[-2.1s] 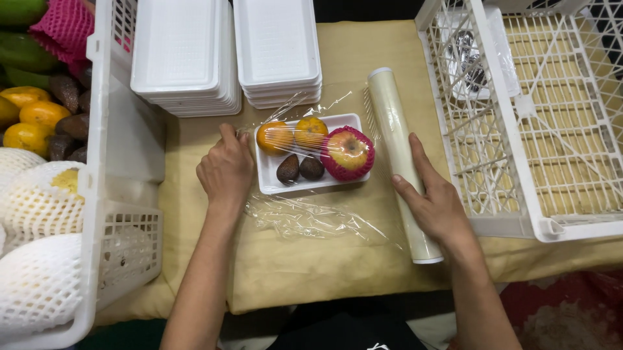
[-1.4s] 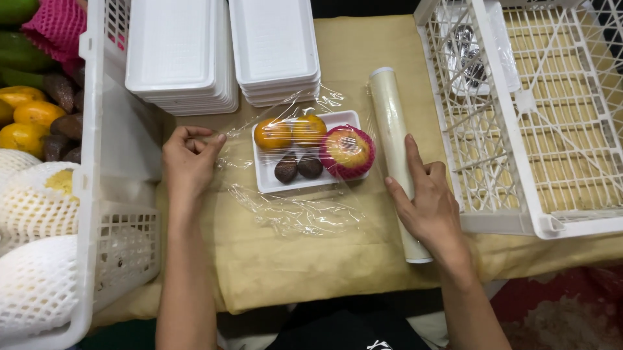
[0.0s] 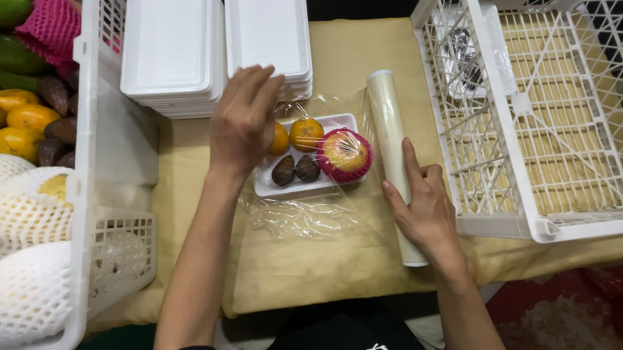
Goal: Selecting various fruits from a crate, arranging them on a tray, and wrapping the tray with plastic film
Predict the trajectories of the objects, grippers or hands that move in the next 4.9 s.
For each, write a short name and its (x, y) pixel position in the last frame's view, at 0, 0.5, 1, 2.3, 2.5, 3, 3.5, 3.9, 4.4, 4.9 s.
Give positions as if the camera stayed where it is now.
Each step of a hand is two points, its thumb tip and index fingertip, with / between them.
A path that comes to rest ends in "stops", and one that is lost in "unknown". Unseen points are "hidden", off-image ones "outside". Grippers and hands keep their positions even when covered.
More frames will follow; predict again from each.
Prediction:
left hand: (273, 97)/(282, 79) (315, 138)/(305, 116) (268, 120)/(279, 107) (219, 138)/(222, 123) (240, 164)/(239, 154) (258, 173)/(252, 170) (256, 172)/(252, 170) (256, 171)/(252, 170) (256, 170)/(252, 169) (255, 163)/(255, 163)

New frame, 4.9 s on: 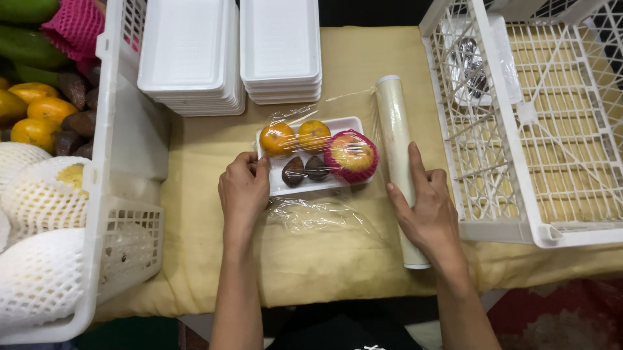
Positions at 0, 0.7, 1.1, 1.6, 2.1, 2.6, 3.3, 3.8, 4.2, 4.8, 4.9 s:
white foam tray of fruit: (313, 157) (313, 158) (312, 161) (309, 164) (304, 167) (289, 174) (290, 177) (288, 184) (290, 182) (272, 183) (271, 183)
roll of plastic film: (403, 172) (405, 173) (405, 172) (411, 168) (416, 158) (412, 164) (426, 166) (434, 175) (436, 178) (434, 175) (433, 170)
left hand: (262, 161)/(263, 161) (263, 161)/(264, 159) (261, 166)/(261, 156) (258, 170)/(257, 151) (253, 173)/(251, 152) (237, 183)/(234, 161) (236, 182)/(233, 162) (230, 186)/(223, 166) (232, 183)/(226, 164) (216, 187)/(212, 168) (215, 186)/(208, 167)
right hand: (393, 188)/(414, 148) (397, 187)/(416, 147) (397, 187)/(416, 146) (404, 185)/(427, 142) (405, 185)/(439, 135) (416, 187)/(408, 160) (433, 177)/(422, 161) (434, 185)/(430, 168) (429, 185)/(421, 173) (440, 191)/(424, 162) (438, 192)/(431, 154)

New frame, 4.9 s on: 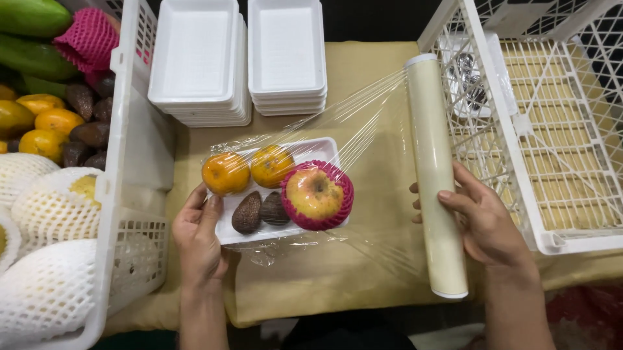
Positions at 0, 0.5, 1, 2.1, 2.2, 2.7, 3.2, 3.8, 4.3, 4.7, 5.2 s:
white foam tray of fruit: (276, 191) (264, 194) (254, 200) (256, 195) (259, 196) (290, 189) (301, 185) (307, 183) (303, 175) (306, 179) (321, 178)
roll of plastic film: (435, 175) (445, 175) (440, 175) (423, 182) (415, 187) (387, 190) (363, 194) (357, 194) (355, 196) stops
left hand: (220, 195)/(213, 176) (208, 201)/(197, 183) (194, 207)/(191, 190) (195, 202)/(190, 175) (197, 201)/(190, 175) (223, 190)/(222, 169) (236, 188)/(233, 167) (235, 186)/(236, 166) (236, 182)/(234, 161) (233, 182)/(232, 162) (249, 181)/(246, 159)
right hand: (441, 197)/(431, 160) (430, 203)/(446, 149) (446, 198)/(436, 170) (422, 202)/(440, 146) (413, 199)/(431, 144) (382, 193)/(394, 151) (363, 212)/(364, 187) (353, 216)/(372, 186) (364, 204)/(379, 185) (381, 182)/(381, 167) (407, 134)/(376, 112)

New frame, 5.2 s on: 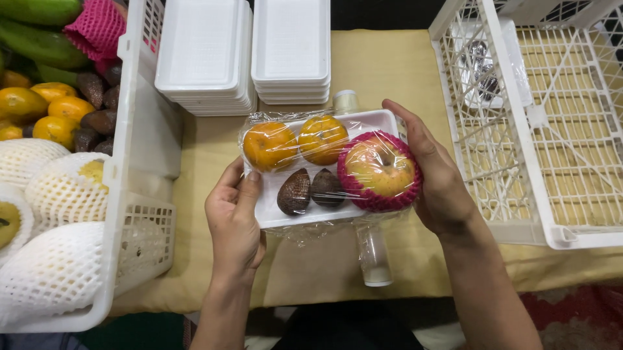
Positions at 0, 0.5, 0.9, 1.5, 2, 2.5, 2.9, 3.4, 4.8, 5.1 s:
white foam tray of fruit: (326, 169) (335, 169) (340, 166) (338, 173) (345, 168) (347, 164) (335, 171) (328, 179) (368, 183) (367, 187)
roll of plastic film: (361, 189) (361, 189) (361, 189) (361, 189) (361, 189) (362, 189) (365, 192) (358, 199) (287, 200) (279, 201)
left hand: (255, 171)/(253, 149) (267, 170)/(267, 149) (252, 179)/(261, 155) (304, 237)/(315, 209) (267, 213)/(294, 187) (319, 180)/(324, 163) (330, 181)/(334, 166) (340, 199)/(342, 187) (276, 197)/(292, 197) (266, 195)/(284, 210)
right hand: (415, 125)/(385, 103) (391, 148)/(379, 107) (402, 146)/(383, 111) (405, 152)/(389, 110) (417, 150)/(401, 108) (420, 150)/(402, 107) (407, 154)/(390, 111) (415, 154)/(392, 104) (444, 166)/(420, 122) (441, 170)/(416, 125)

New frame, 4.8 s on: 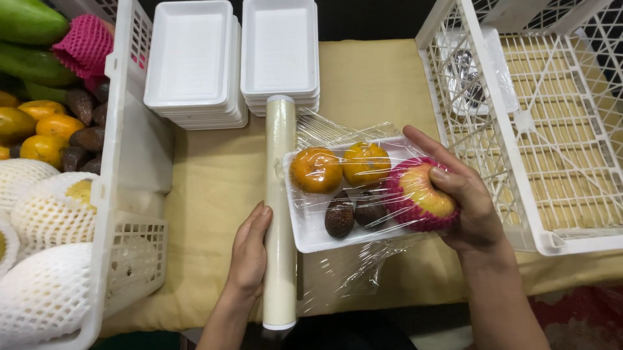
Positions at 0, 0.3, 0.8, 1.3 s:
roll of plastic film: (280, 212) (272, 213) (266, 216) (250, 218)
left hand: (270, 209)/(285, 208) (259, 207)/(278, 221) (270, 223)/(278, 215) (239, 228)/(266, 209)

